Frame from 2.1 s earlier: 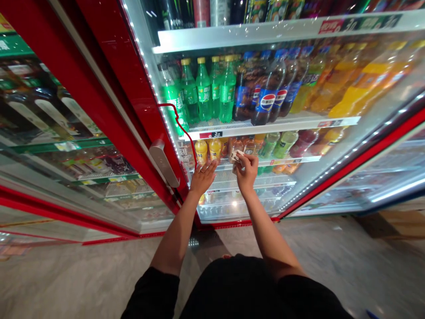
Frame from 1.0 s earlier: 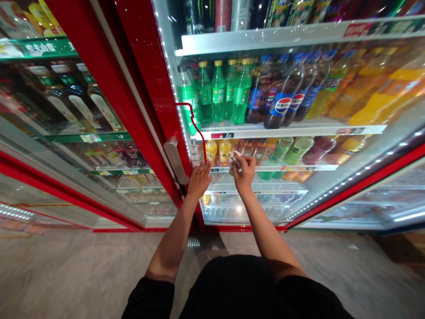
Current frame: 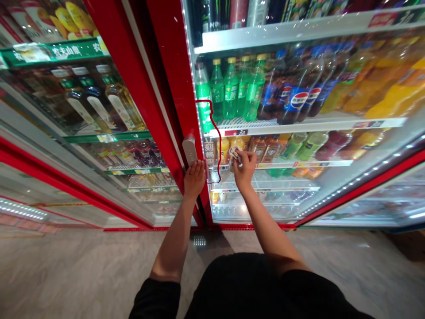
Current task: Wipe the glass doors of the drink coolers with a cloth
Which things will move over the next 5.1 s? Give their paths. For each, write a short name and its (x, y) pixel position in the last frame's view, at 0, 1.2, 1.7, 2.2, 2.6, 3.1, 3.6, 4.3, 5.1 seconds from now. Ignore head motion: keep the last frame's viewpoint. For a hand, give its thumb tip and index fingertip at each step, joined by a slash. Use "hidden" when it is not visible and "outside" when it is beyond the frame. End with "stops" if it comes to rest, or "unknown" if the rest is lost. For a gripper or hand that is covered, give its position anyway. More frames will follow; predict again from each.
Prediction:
crumpled white cloth: (234, 157) (206, 157) (206, 162) (203, 156) (204, 159) (206, 165) (213, 167) (223, 164) (235, 166)
left hand: (203, 172)/(202, 159) (204, 175)/(205, 166) (203, 176)/(206, 166) (203, 178)/(205, 168) (196, 182)/(200, 169) (201, 177)/(202, 165) stops
right hand: (236, 160)/(233, 151) (209, 161)/(204, 155) (208, 166)/(204, 160) (207, 163)/(200, 154) (208, 165)/(202, 157) (209, 170)/(203, 162) (215, 171)/(209, 164) (224, 169)/(221, 161) (235, 169)/(236, 162)

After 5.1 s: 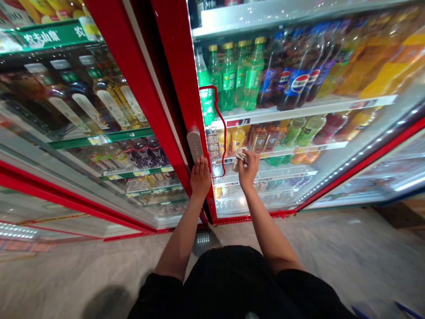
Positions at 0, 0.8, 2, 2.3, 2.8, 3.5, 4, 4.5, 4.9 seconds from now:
crumpled white cloth: (240, 157) (251, 158) (258, 154) (267, 150) (265, 150) (261, 150) (261, 148) (267, 149) (268, 148)
left hand: (206, 171)/(204, 158) (231, 166)/(236, 153) (234, 166)/(234, 153) (234, 166)/(233, 153) (258, 165)/(268, 155) (259, 156)/(262, 151) (262, 153)/(263, 148) (266, 154)/(270, 151) (267, 154)/(271, 149)
right hand: (240, 160)/(241, 152) (253, 160)/(251, 153) (260, 159)/(258, 151) (267, 155)/(267, 148) (263, 155)/(263, 148) (284, 169)/(281, 154) (291, 169)/(289, 154) (304, 169)/(302, 154) (310, 170)/(309, 154)

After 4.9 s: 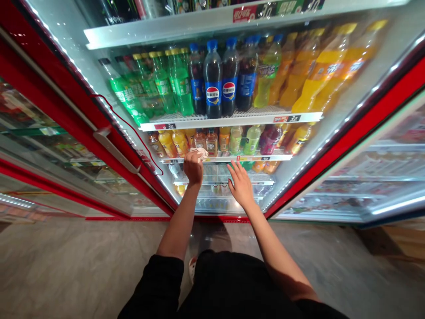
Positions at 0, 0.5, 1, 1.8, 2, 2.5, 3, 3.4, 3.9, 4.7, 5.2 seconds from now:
crumpled white cloth: (199, 153) (198, 155) (199, 155) (204, 151) (206, 158) (212, 157) (217, 156) (219, 156) (220, 156) (227, 155) (225, 153)
left hand: (197, 159)/(201, 155) (199, 160)/(201, 157) (200, 160)/(201, 157) (207, 155)/(208, 152) (208, 158)/(210, 156) (214, 158)/(216, 157) (220, 157)/(222, 156) (221, 157)/(223, 156) (222, 158)/(224, 155) (230, 157)/(231, 155) (230, 155)/(229, 153)
right hand: (230, 179)/(227, 164) (234, 180)/(233, 165) (234, 177)/(232, 161) (242, 180)/(240, 164) (248, 180)/(246, 164) (253, 175)/(251, 159) (260, 175)/(258, 159) (263, 175)/(262, 158) (265, 175)/(264, 158) stops

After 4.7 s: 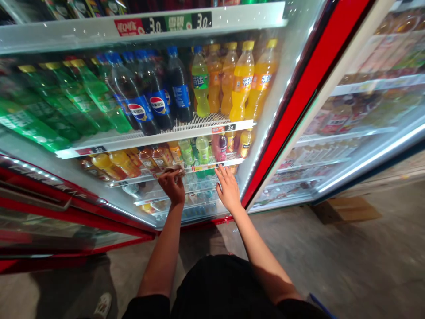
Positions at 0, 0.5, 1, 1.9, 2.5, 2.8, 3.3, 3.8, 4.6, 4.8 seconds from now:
crumpled white cloth: (173, 172) (170, 170) (174, 174) (184, 165) (193, 171) (190, 161) (193, 164) (201, 164) (216, 162) (216, 163)
left hand: (178, 173)/(178, 171) (176, 172)/(176, 170) (178, 174)/(179, 172) (188, 170)/(190, 166) (191, 175)/(196, 172) (191, 167)/(196, 163) (195, 169)/(199, 166) (203, 167)/(206, 165) (215, 166)/(220, 163) (216, 166)/(219, 163)
right hand: (219, 183)/(215, 168) (217, 185)/(212, 169) (219, 186)/(213, 170) (220, 183)/(216, 167) (220, 184)/(215, 169) (219, 184)/(214, 168) (223, 184)/(219, 168) (229, 181)/(225, 167) (239, 182)/(235, 168) (244, 181)/(240, 167)

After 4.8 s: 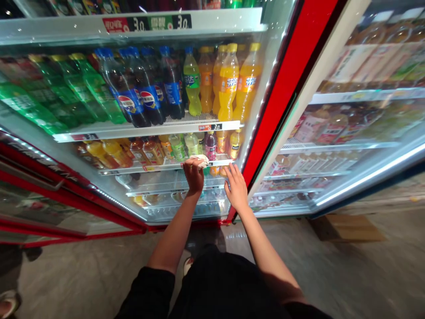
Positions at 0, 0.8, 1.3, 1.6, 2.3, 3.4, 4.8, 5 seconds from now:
crumpled white cloth: (200, 160) (214, 156) (221, 153) (233, 154) (244, 155) (237, 152) (271, 126) (265, 144)
left hand: (200, 163)/(203, 160) (212, 160)/(219, 157) (222, 159)/(229, 155) (234, 156)/(239, 154) (244, 158)/(249, 156) (239, 156)/(244, 155) (258, 141)/(277, 128) (256, 150)/(276, 144)
right hand: (227, 181)/(224, 166) (233, 179)/(232, 163) (239, 174)/(239, 156) (248, 168)/(245, 150) (258, 167)/(257, 148) (256, 167)/(257, 149) (272, 171)/(273, 153) (274, 167)/(276, 148)

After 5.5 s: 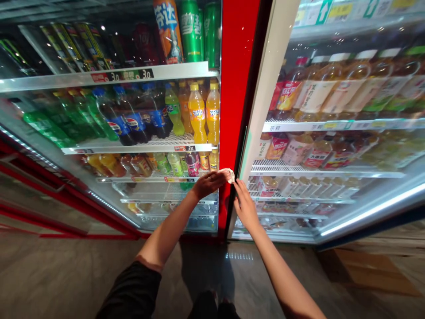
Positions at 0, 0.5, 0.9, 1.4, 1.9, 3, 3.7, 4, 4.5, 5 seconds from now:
crumpled white cloth: (227, 175) (223, 179) (224, 183) (224, 179) (218, 179) (229, 176) (228, 171) (228, 173) (225, 173) (223, 172)
left hand: (218, 182)/(231, 181) (215, 181)/(228, 183) (218, 188)/(228, 186) (216, 185)/(227, 182) (210, 185)/(220, 182) (221, 185)/(231, 178) (227, 178)/(235, 173) (225, 180)/(235, 175) (220, 179)/(231, 176) (220, 178)/(229, 173)
right hand: (237, 198)/(234, 182) (233, 196)/(229, 179) (234, 196)/(234, 179) (236, 191)/(234, 174) (235, 190)/(233, 173) (230, 191)/(232, 183) (228, 189)/(225, 183) (224, 186)/(224, 182) (222, 185)/(227, 175) (224, 185)/(227, 179)

